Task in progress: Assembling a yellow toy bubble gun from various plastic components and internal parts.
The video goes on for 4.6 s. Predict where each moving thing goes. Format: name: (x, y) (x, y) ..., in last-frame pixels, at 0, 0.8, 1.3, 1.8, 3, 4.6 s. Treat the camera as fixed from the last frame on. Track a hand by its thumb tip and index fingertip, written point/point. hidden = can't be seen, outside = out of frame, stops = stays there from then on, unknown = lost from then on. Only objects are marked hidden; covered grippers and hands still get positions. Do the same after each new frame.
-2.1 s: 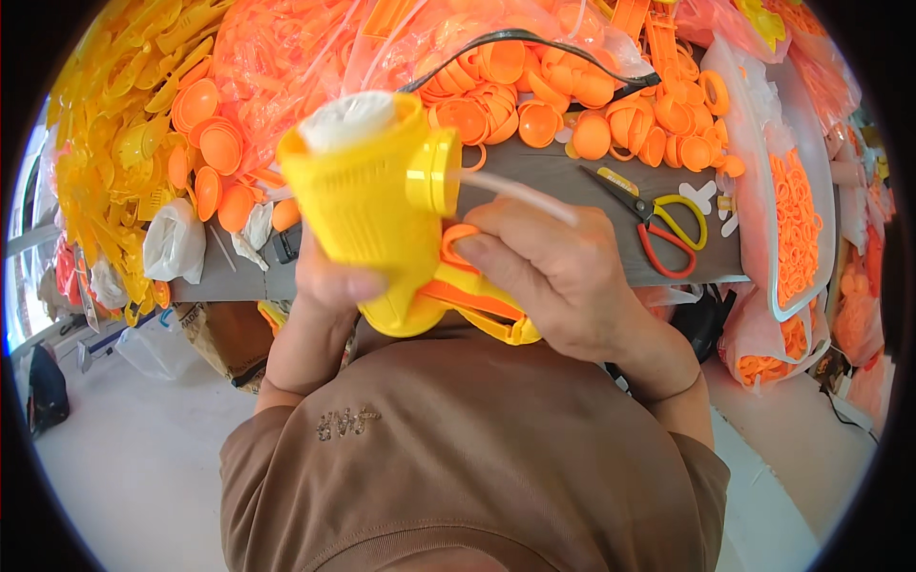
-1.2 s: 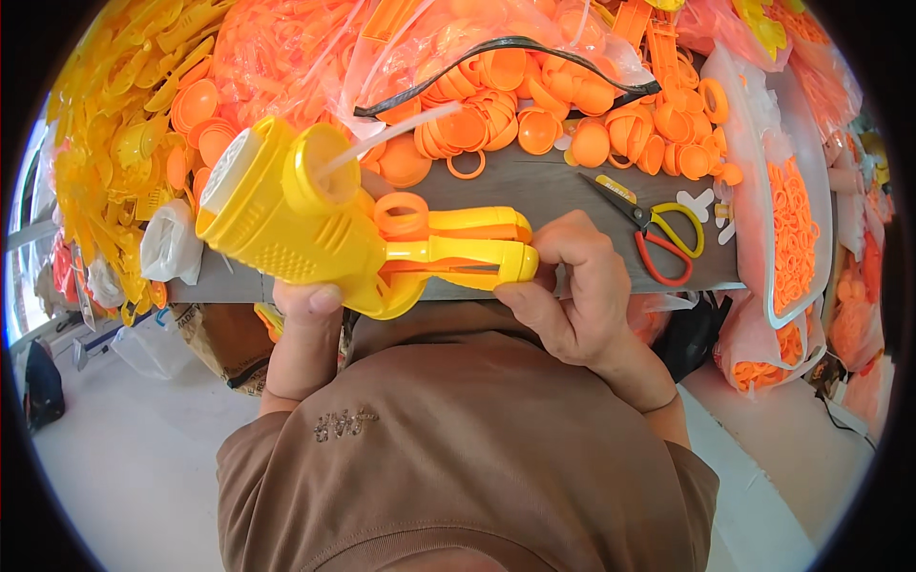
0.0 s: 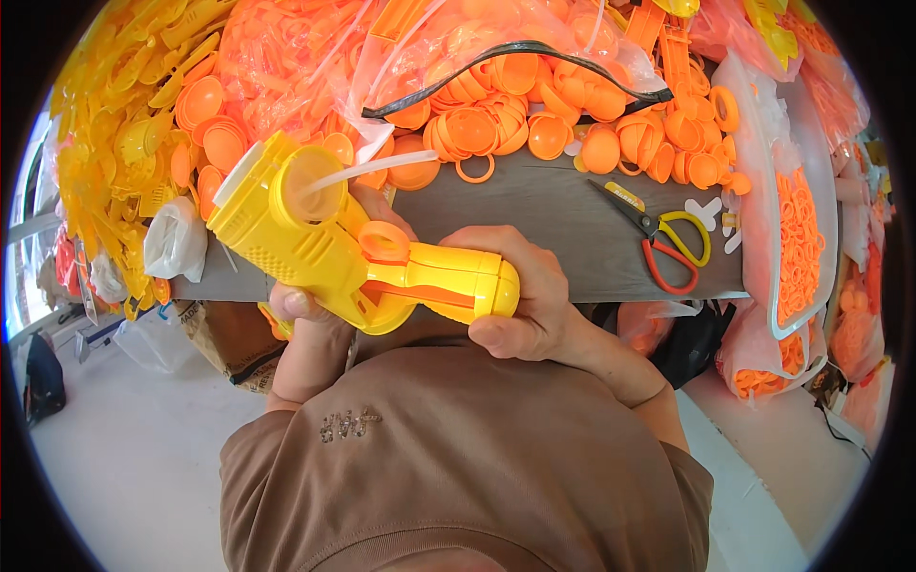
yellow toy bubble gun: (322, 250) (318, 243) (348, 222) (343, 253) (409, 311) (376, 255)
left hand: (289, 323)/(348, 184) (278, 302)/(366, 169) (295, 244)/(371, 157) (281, 270)/(359, 136) (385, 325)/(431, 233) (334, 244)/(378, 171)
right hand: (462, 338)/(448, 242) (443, 345)/(446, 244) (483, 306)/(469, 232) (475, 340)/(486, 251) (440, 286)/(464, 269) (560, 220)/(555, 198)

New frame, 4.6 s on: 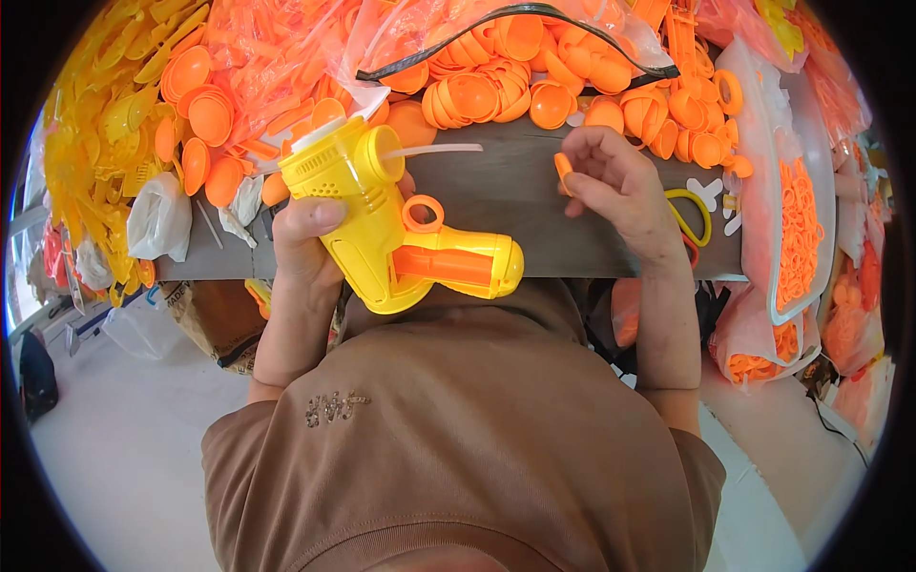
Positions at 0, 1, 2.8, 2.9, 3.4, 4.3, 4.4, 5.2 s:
yellow toy bubble gun: (369, 222) (416, 253) (351, 185) (346, 184) (351, 198) (346, 256) (348, 259) (359, 281)
small orange collar ring: (564, 173) (476, 221) (345, 103) (336, 104) (347, 122) (353, 206) (357, 209) (366, 239)
small orange dome cap: hidden hidden hidden (685, 143) (538, 213) (529, 266) (530, 269) (527, 301)
left hand: (324, 209)/(372, 134) (443, 283)/(429, 186) (295, 164)/(325, 109) (293, 163)/(324, 106) (295, 201)/(345, 117) (312, 297)/(331, 147) (314, 316)/(341, 154) (313, 325)/(367, 201)
right hand: (563, 190)/(557, 168) (476, 247)/(483, 189) (681, 147)/(691, 145) (689, 150)/(694, 152) (549, 230)/(538, 195) (525, 291)/(510, 229) (523, 294)/(510, 231) (516, 342)/(511, 269)

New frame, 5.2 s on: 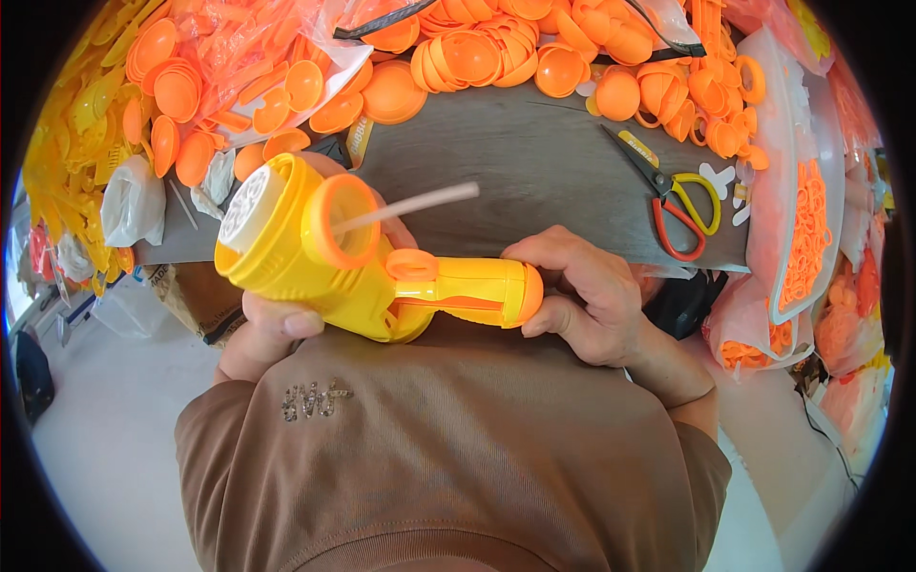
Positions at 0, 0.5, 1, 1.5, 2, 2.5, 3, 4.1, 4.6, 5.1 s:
yellow toy bubble gun: (341, 272) (344, 269) (351, 223) (376, 223) (434, 235) (438, 226) (442, 207) (528, 210) (507, 237) (507, 242)
small orange collar ring: (348, 222) (359, 208) (385, 166) (427, 180) (490, 208) (487, 198) (502, 175) (603, 220) (587, 253) (579, 253)
small orange dome cap: (530, 293) (527, 319) (530, 256) (519, 248) (547, 300) (555, 299) (568, 277) hidden hidden hidden
large orange nozzle ring: hidden hidden hidden hidden hidden hidden (725, 45) (577, 134) (542, 180) (534, 199)
left hand: (290, 325)/(349, 176) (287, 302)/(358, 169) (322, 262)/(369, 121) (374, 273)/(382, 134) (439, 277)/(451, 167) (432, 264)/(447, 152) (442, 249)/(460, 129) (571, 264)/(580, 120) (529, 296)/(567, 195) (529, 291)/(552, 151)
right hand: (516, 338)/(513, 255) (521, 364)/(501, 282) (521, 288)/(511, 232) (570, 232)/(557, 168) (770, 120)/(772, 111) (750, 58)/(751, 48) (723, 52)/(734, 54) (574, 187)/(602, 135) (598, 228)/(541, 131) (602, 255)/(534, 178)

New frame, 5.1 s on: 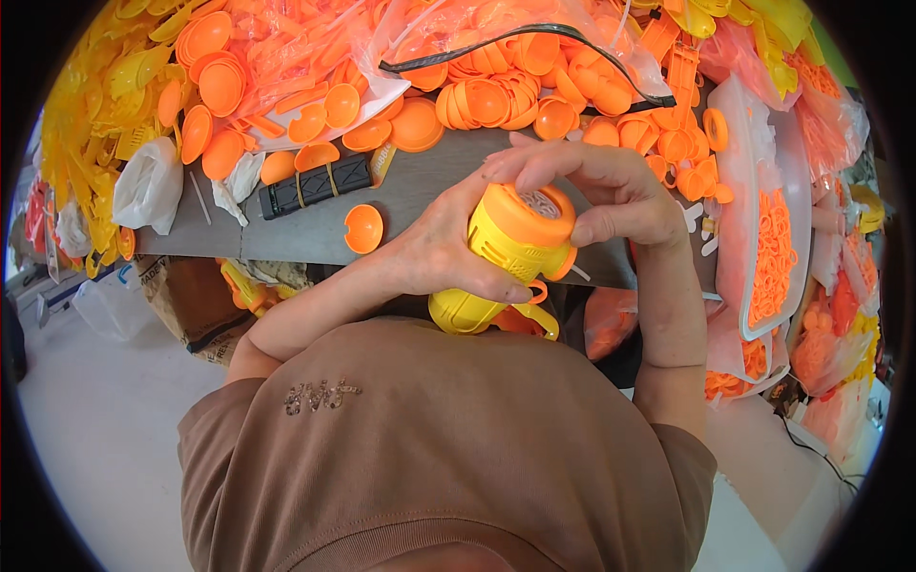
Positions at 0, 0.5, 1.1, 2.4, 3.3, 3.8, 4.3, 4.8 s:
yellow toy bubble gun: (504, 255) (494, 253) (498, 243) (489, 188) (480, 180) (482, 178) (449, 234) (445, 322)
small orange collar ring: (564, 265) (557, 256) (556, 248) (559, 245) (542, 222) (532, 228) (504, 289) (521, 271)
large orange nozzle ring: (531, 212) (522, 207) (520, 205) (623, 175) (590, 156) (587, 162) (580, 230) (589, 213)
large orange dome cap: hidden hidden hidden hidden (200, 126) (362, 171) (361, 243) (366, 319)
left hand: (522, 294)/(543, 183) (515, 288)/(533, 177) (525, 279)/(531, 181) (457, 195)/(447, 142) (212, 147)/(201, 134) (330, 140)/(369, 133) (354, 157)/(407, 130) (442, 180)/(498, 244)
right hand: (584, 255)/(531, 196) (532, 268)/(549, 209) (521, 267)/(547, 209) (623, 185)/(591, 129) (598, 151)/(569, 122) (605, 153)/(566, 129) (557, 253)/(559, 184) (531, 379)/(534, 337)

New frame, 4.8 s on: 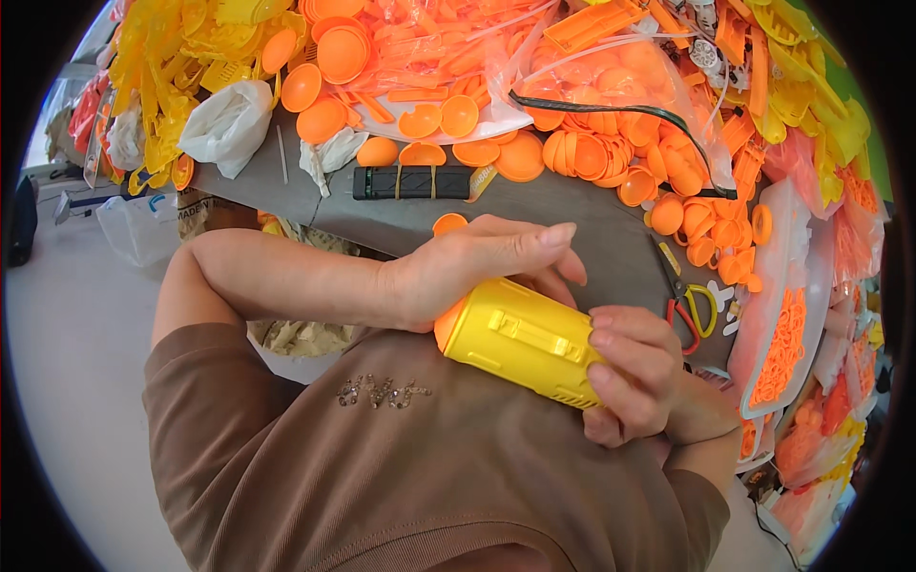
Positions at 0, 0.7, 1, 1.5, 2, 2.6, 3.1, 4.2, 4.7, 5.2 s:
yellow toy bubble gun: (522, 343) (570, 253) (568, 253) (552, 255) (538, 254) (549, 266) (571, 250) (557, 225) (565, 232) (565, 232)
small orange collar ring: (587, 315) (599, 301) (598, 298) (584, 296) (577, 304) (575, 313) (599, 302) hidden (593, 286) (593, 286)
large orange nozzle ring: (652, 278) (661, 264) (657, 260) (639, 248) (630, 259) (629, 268) (657, 271) hidden (639, 261) (639, 261)
large orange dome cap: (448, 323) (504, 234) (503, 235) (480, 243) (453, 253) (494, 234) (519, 222) (518, 208) stops
small orange clip piece: hidden hidden (381, 103) (565, 212) (554, 210) (561, 228) (598, 216) (594, 200) stops
notched orange cup cap: (449, 225) (449, 225) (449, 225) (449, 225) (449, 225) (449, 225) (449, 225) hidden (480, 170) (491, 185)
black battery pack with rubber bands: (414, 182) (414, 182) (414, 182) (414, 182) (414, 182) (414, 182) (414, 182) (433, 169) (419, 173) (390, 170)
left hand: (558, 223)/(575, 286) (377, 113)/(389, 100) (373, 108)/(377, 99) (566, 220)/(575, 203) (557, 207)/(563, 194) (541, 288)/(572, 206) (491, 241)/(496, 156) (451, 207)/(462, 184) (423, 193)/(428, 178) (436, 226)/(445, 203)
right hand: (580, 407)/(597, 372) (648, 264)/(639, 225) (644, 253)/(635, 222) (603, 249)/(620, 212) (597, 255)/(613, 220) (599, 260)/(613, 234) (652, 255)/(638, 236) (576, 260)/(589, 231) (470, 242)/(470, 192) (489, 241)/(494, 207)

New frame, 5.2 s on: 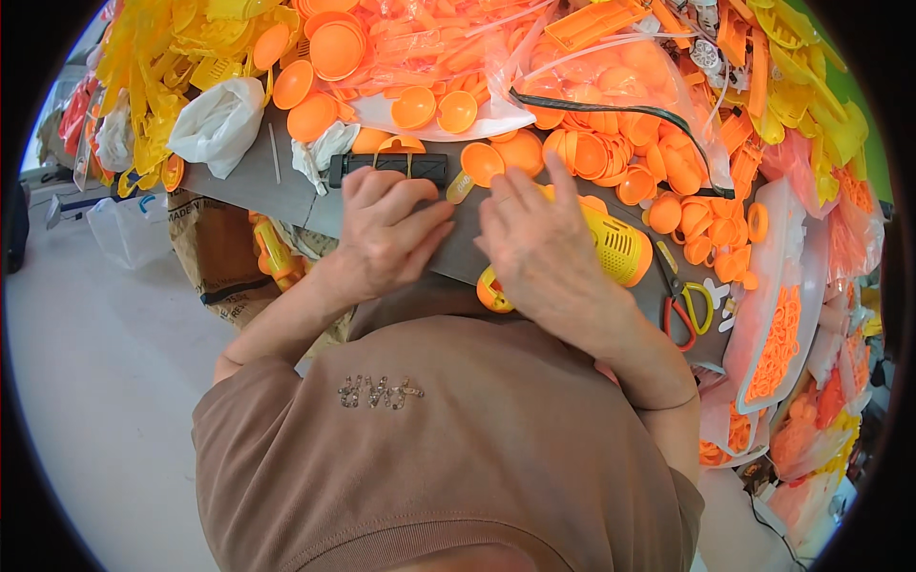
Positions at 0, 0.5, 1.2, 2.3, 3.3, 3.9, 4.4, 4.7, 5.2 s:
small yellowish tube: (459, 187) (458, 227) hidden (441, 212) (437, 199) stops
left hand: (436, 227)/(447, 203) (444, 272)/(463, 233) (449, 249)/(467, 229) (447, 215)/(442, 211) (440, 203)/(441, 203) stops
right hand: (490, 241)/(496, 208) (615, 231)/(618, 195) (669, 277)/(681, 266) (729, 132)/(728, 130) (693, 101)/(697, 104) (696, 101)/(700, 107) (707, 114)/(711, 117) (732, 154)/(740, 162) (666, 86)/(673, 85)

